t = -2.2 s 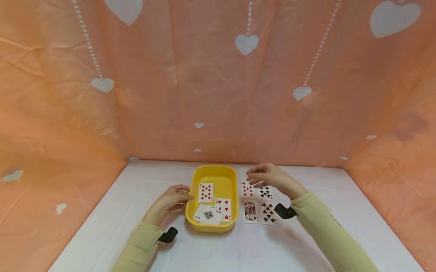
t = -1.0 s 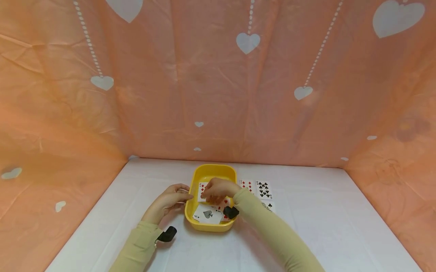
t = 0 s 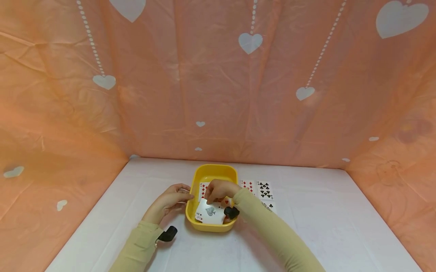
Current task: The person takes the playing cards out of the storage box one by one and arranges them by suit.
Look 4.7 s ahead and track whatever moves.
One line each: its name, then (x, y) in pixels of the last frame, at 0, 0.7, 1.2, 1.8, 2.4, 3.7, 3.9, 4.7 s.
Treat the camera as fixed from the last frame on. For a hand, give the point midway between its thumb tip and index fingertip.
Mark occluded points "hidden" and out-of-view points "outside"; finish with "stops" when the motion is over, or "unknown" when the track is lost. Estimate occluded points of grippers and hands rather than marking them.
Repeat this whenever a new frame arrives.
ace of spades card: (211, 212) (213, 199) (243, 177) (278, 182) (284, 191) stops
right hand: (204, 203) (209, 189) (243, 169) (278, 177) (287, 186) (260, 161) (245, 160) (199, 185)

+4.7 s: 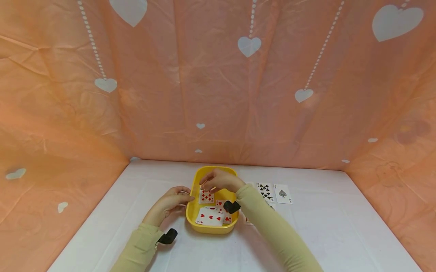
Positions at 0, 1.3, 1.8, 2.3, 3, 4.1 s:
three of hearts card: (211, 218) (214, 220) (216, 220) (215, 219) (216, 219) (218, 208)
right hand: (199, 187) (202, 212) (206, 215) (206, 214) (206, 217) (207, 205)

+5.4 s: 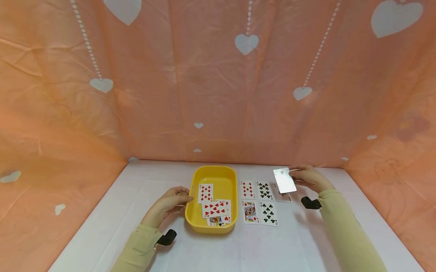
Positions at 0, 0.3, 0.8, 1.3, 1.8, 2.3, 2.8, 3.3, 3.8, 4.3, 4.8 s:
three of hearts card: (285, 181) (301, 189) (302, 192) stops
ten of hearts card: (215, 209) (215, 209) (215, 209) (215, 209) (215, 209) (215, 209) (215, 209) (215, 209) (217, 215) (218, 213) (206, 203)
right hand: (285, 175) (302, 182) (305, 187) (306, 183) (264, 160) (216, 165) (201, 186) (203, 199) (205, 206) (208, 204) (208, 191)

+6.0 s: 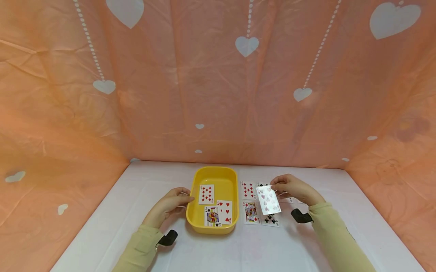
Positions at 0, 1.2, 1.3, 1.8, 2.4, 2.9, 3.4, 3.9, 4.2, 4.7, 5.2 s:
ten of hearts card: (268, 199) (315, 217) stops
right hand: (268, 188) (316, 209) (316, 209) (315, 208) (295, 183) (242, 163) (209, 176) (204, 194) (205, 199) (205, 202) (208, 200)

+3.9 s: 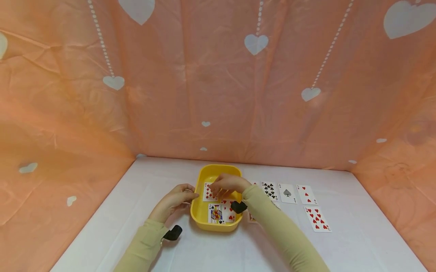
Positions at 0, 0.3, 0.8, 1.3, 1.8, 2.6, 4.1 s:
spades face card: (217, 214) (217, 214) (216, 213) (216, 209) (229, 190) (274, 198) (297, 218)
right hand: (208, 192) (210, 197) (209, 200) (212, 198) (234, 182) (282, 198) (304, 226)

